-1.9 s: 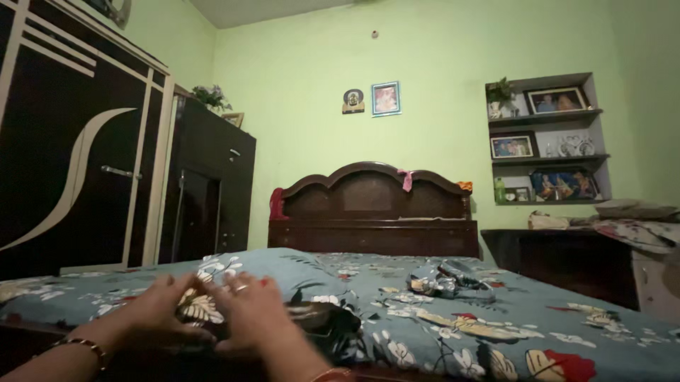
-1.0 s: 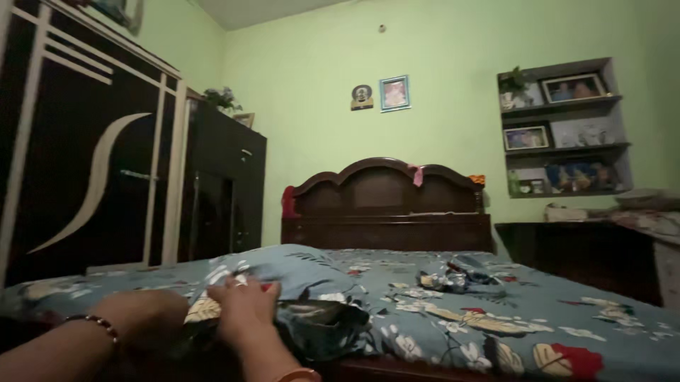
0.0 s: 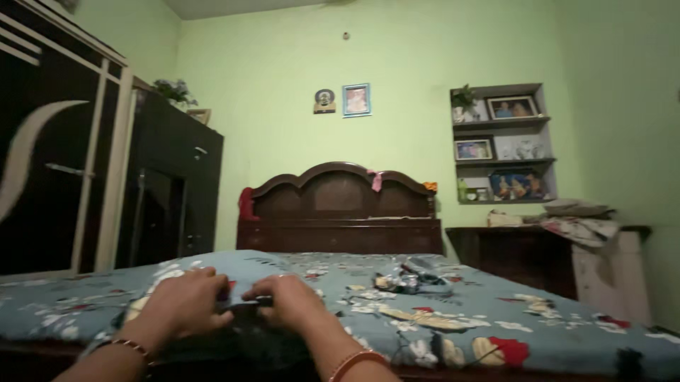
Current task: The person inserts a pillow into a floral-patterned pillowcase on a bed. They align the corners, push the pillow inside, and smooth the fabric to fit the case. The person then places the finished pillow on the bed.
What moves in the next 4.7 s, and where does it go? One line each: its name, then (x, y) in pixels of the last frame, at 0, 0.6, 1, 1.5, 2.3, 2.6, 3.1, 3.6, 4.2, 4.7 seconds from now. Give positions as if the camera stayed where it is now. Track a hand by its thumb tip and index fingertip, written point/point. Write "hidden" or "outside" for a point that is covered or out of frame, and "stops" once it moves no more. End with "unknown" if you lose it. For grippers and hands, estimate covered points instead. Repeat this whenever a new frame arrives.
pillow in blue floral pillowcase: (232, 292) (202, 295) (194, 292) (194, 294) (205, 297) (200, 299) (194, 304) (189, 305) (184, 303) (201, 302)
left hand: (224, 318)/(218, 296) (212, 319)/(235, 282) (219, 292)/(239, 269) (209, 354)/(237, 283) (275, 352)/(289, 293) (275, 358)/(290, 306) (275, 313)/(278, 289) (268, 339)/(271, 291) (247, 324)/(269, 295) (263, 296)/(265, 295)
right hand: (264, 316)/(247, 296) (243, 291)/(244, 293) (224, 302)/(222, 302) (240, 303)/(245, 306) (289, 321)/(303, 325) (298, 320)/(315, 325) (280, 300)/(307, 292) (295, 313)/(303, 300) (256, 353)/(265, 354) (247, 341)/(259, 336)

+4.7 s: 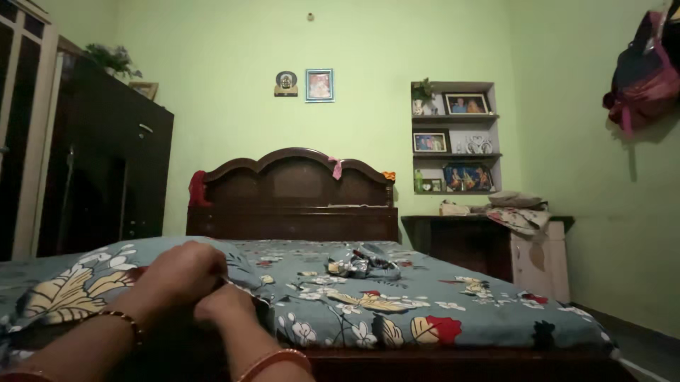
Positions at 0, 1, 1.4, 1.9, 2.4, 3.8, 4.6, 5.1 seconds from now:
pillow in blue floral pillowcase: (143, 289) (129, 287) (126, 291) (116, 289) (122, 282) (129, 285) (158, 272) (155, 270)
left hand: (215, 279)/(218, 278) (191, 313)/(198, 305) (195, 326)/(195, 306) (182, 261)/(188, 248) (197, 268)/(204, 257) (189, 291)/(196, 277) (111, 292)/(137, 253) (98, 281)/(93, 271)
right hand: (197, 326)/(211, 321) (214, 345)/(219, 331) (210, 340)/(213, 320) (197, 272)/(209, 261) (203, 297)/(212, 289) (187, 315)/(202, 299) (134, 310)/(157, 293) (123, 306)/(112, 269)

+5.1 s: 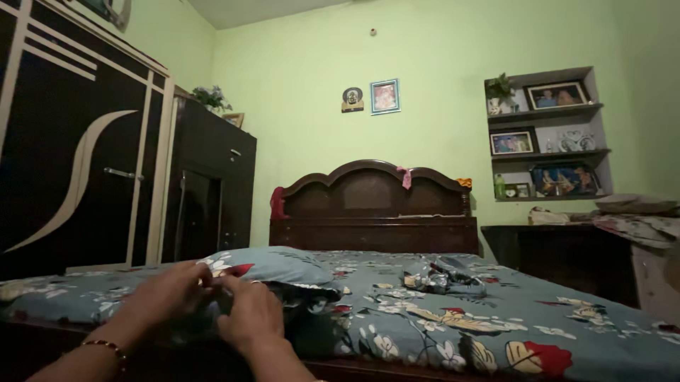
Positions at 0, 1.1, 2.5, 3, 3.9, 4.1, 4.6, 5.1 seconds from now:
left hand: (206, 291)/(203, 282) (191, 303)/(195, 296) (182, 341)/(189, 306) (178, 309)/(181, 303) (214, 344)/(247, 281) (221, 332)/(252, 282) (205, 320)/(226, 283) (245, 354)/(243, 347)
right hand: (225, 317)/(217, 283) (208, 325)/(200, 292) (217, 321)/(214, 303) (210, 310)/(208, 305) (257, 343)/(253, 336) (261, 328)/(266, 314) (264, 325)/(254, 266) (276, 325)/(278, 325)

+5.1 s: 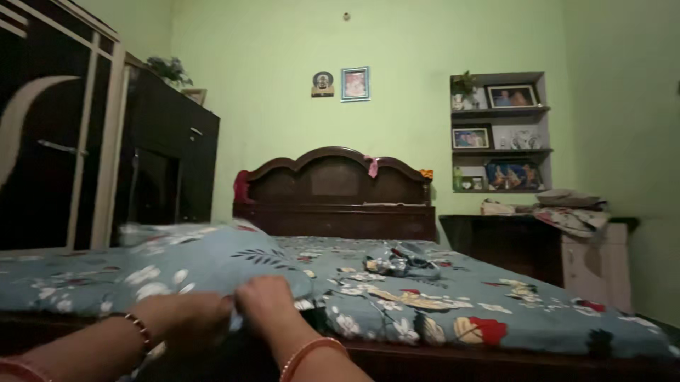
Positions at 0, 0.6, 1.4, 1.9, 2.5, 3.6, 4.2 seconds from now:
pillow in blue floral pillowcase: (212, 271) (213, 276) (239, 269) (226, 260) (249, 199) (224, 186) (261, 261)
left hand: (213, 333)/(210, 327) (192, 297)/(219, 268) (191, 296)/(202, 244) (179, 249)/(189, 211) (266, 201)/(248, 168) (276, 172)/(279, 165) (312, 262)/(309, 254)
right hand: (244, 305)/(246, 306) (253, 292)/(250, 287) (229, 286)/(220, 249) (252, 269)/(242, 233) (273, 218)/(279, 229) (283, 182)/(274, 190) (316, 256)/(309, 265)

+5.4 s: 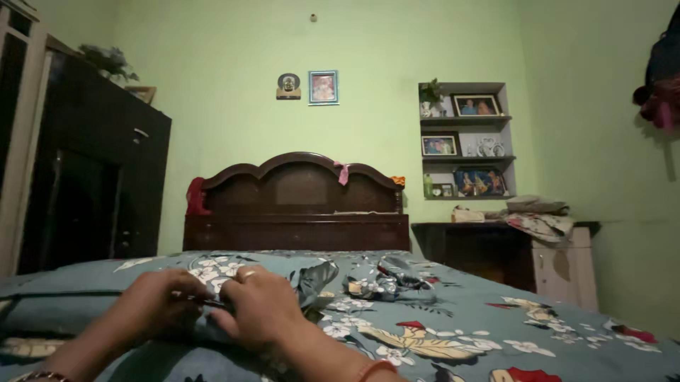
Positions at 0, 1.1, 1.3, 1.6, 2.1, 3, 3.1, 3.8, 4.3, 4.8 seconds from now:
pillow in blue floral pillowcase: (170, 297) (166, 299) (152, 304) (171, 299) (158, 297) (145, 297) (141, 296) (147, 295) (140, 294) (119, 295)
left hand: (199, 311)/(206, 300) (161, 334)/(158, 333) (164, 316)/(166, 305) (148, 308)/(156, 271) (156, 295)/(155, 293) (154, 327)/(161, 327) (156, 343)/(158, 323) (144, 327)/(143, 316) (184, 326)/(188, 307) (73, 314)/(78, 303)
right hand: (215, 316)/(230, 297) (227, 339)/(249, 332) (184, 325)/(199, 314) (165, 304)/(165, 283) (169, 308)/(175, 296) (140, 346)/(142, 320) (141, 366)/(153, 317) (164, 310)/(163, 274) (195, 318)/(194, 290) (107, 315)/(115, 299)

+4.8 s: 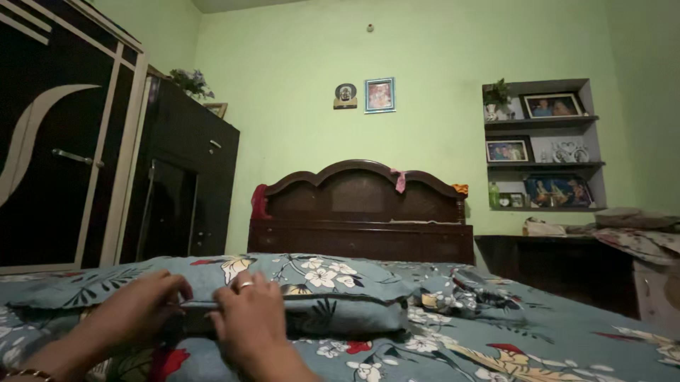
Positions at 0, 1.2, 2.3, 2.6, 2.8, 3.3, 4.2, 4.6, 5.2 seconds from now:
pillow in blue floral pillowcase: (218, 297) (245, 296) (257, 302) (257, 300) (250, 304) (252, 299) (230, 291) (234, 292) (247, 286)
left hand: (180, 311)/(184, 301) (152, 301)/(159, 295) (92, 335)/(109, 307) (66, 346)/(83, 324) (82, 331)/(93, 313) (57, 338)/(56, 340) (225, 310)/(217, 300) (245, 303)/(244, 298) (244, 328)/(238, 308)
right hand: (210, 316)/(216, 301) (194, 307)/(189, 308) (115, 329)/(126, 310) (102, 315)/(107, 316) (103, 315)/(109, 317) (91, 350)/(96, 341) (250, 313)/(255, 295) (267, 296)/(265, 293) (284, 323)/(278, 298)

